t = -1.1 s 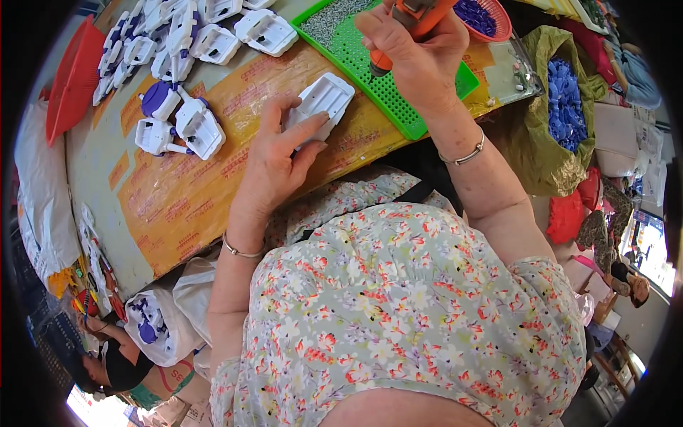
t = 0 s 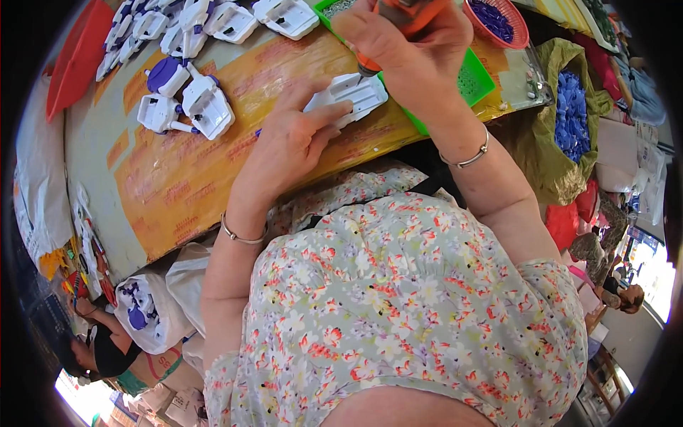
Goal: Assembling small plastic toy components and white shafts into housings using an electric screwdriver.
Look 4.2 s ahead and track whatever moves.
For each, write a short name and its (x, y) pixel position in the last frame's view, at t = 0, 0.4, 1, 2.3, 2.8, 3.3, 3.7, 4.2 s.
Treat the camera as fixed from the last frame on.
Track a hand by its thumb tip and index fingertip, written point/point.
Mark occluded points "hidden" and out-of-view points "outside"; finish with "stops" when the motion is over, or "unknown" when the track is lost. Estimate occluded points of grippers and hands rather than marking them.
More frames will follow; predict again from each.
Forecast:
orange electric screwdriver: (406, 13) (376, 12) (380, 9) (447, 10) (418, 25) (409, 33) (443, 25) (464, 3)
white plastic toy housing with purple-tipped shaft: (346, 100) (344, 101) (344, 99) (344, 98) (345, 99) (344, 100) (341, 97) (321, 103)
left hand: (330, 127)/(346, 107) (331, 128)/(347, 106) (326, 127)/(344, 106) (326, 128)/(340, 105) (333, 128)/(347, 105) (334, 129)/(350, 104) (335, 128)/(337, 105) (317, 116)/(312, 91)
right hand: (342, 15)/outside (307, 33)/outside (312, 39)/(326, 1) outside (340, 45)/(370, 9) (337, 83)/(362, 56) (346, 75)/(370, 56) outside

